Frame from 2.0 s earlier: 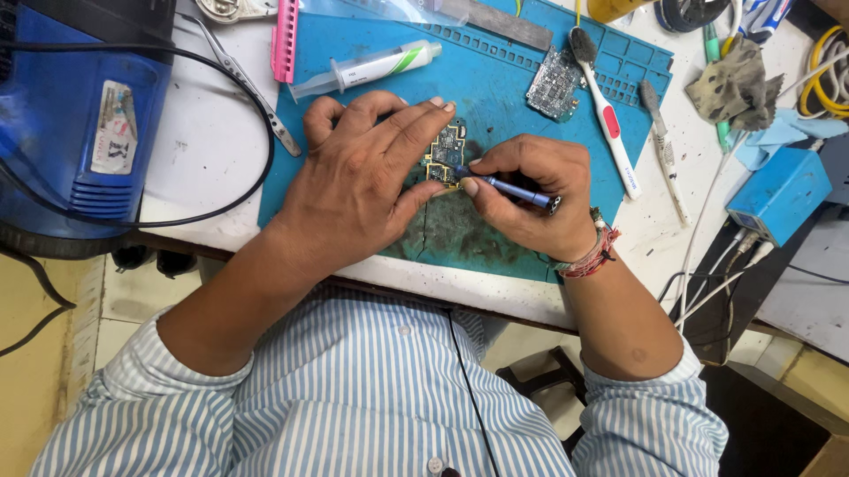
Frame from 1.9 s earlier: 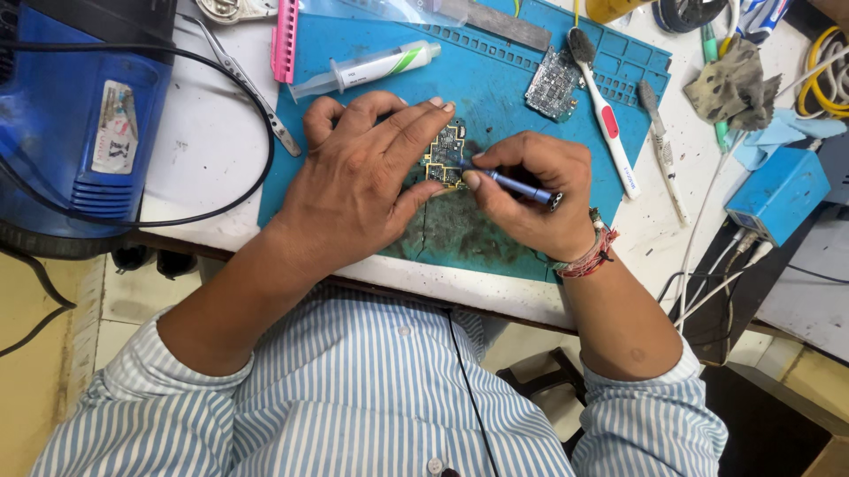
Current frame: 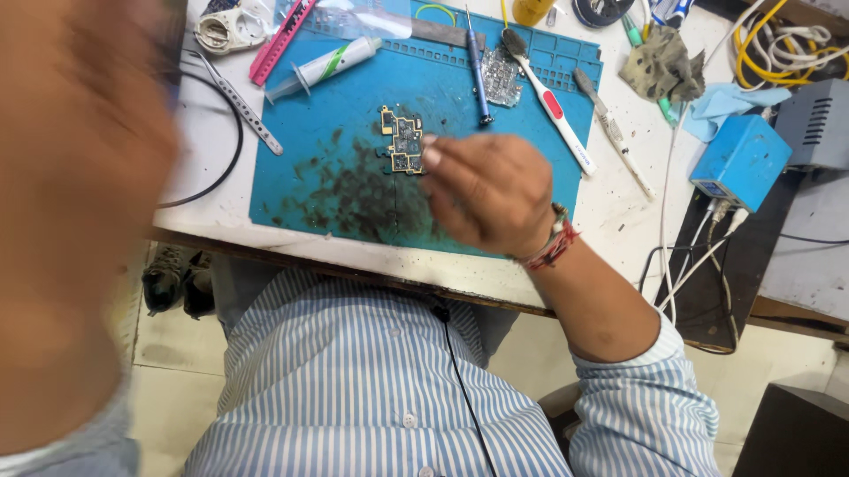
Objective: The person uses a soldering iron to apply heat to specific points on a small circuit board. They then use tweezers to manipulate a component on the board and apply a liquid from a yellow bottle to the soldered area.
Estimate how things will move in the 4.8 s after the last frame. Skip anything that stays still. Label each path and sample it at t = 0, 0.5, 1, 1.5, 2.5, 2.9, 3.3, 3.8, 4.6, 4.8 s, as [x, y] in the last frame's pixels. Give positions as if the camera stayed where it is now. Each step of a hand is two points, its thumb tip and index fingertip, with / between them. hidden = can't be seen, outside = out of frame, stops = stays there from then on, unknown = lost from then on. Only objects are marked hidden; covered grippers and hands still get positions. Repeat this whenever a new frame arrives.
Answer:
black corded soldering iron: hidden [532, 132] [508, 138] [514, 159] [503, 178] [504, 182] [504, 181] [504, 181] [499, 177] [497, 178]
left hand: [199, 68]/[213, 20] [486, 370]/[513, 292] [394, 181]/[370, 72] [380, 170]/[365, 60] [379, 168]/[366, 62] [379, 167]/[368, 62] [379, 168]/[368, 67] stops
right hand: [430, 175]/[429, 149] [509, 128]/[518, 72] [472, 123]/[472, 102] [471, 150]/[476, 142] [442, 168]/[452, 158] stops

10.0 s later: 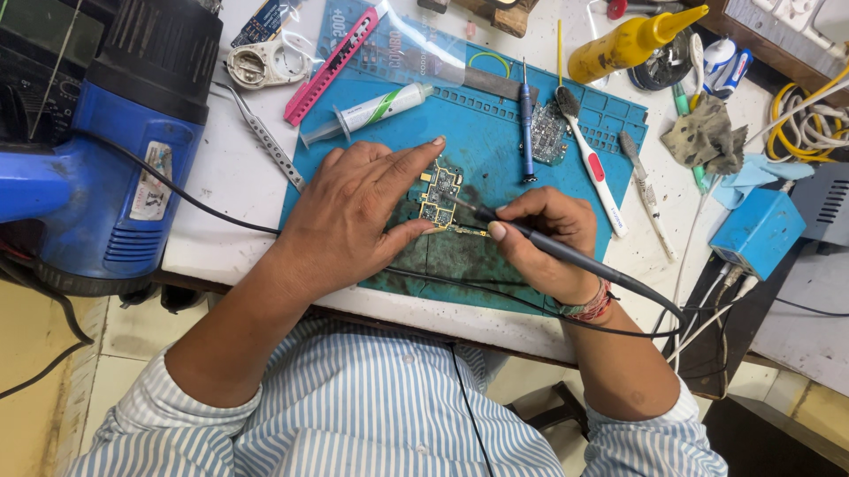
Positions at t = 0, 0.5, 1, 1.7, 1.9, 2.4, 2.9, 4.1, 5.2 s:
right hand: [496, 227]/[507, 223] [513, 223]/[523, 217] [504, 228]/[514, 224] [490, 236]/[502, 226] stops

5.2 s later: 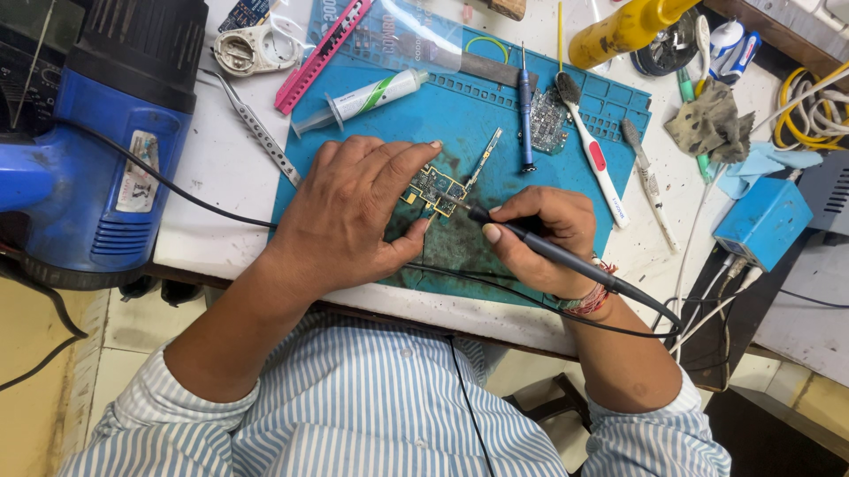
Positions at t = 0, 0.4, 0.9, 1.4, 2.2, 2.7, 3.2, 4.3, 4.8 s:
small gold-edged circuit board: [436, 189] [437, 190] [430, 187] [425, 169] [429, 173] stops
black corded soldering iron: [548, 249] [547, 249] [559, 238] [543, 240] [536, 240] stops
left hand: [422, 226]/[430, 141] [423, 226]/[430, 141] [430, 223]/[424, 140] [419, 210]/[408, 135] [426, 216]/[418, 143] [426, 215]/[419, 142] [425, 215]/[417, 141] [425, 216]/[420, 146] [427, 216]/[418, 148]
right hand: [491, 228]/[502, 219] [489, 229]/[500, 219] [511, 211]/[521, 201] [495, 217]/[506, 204] [485, 222]/[497, 206] [482, 224]/[496, 207] [479, 229]/[493, 210] [482, 227]/[496, 210] [483, 221]/[496, 204]

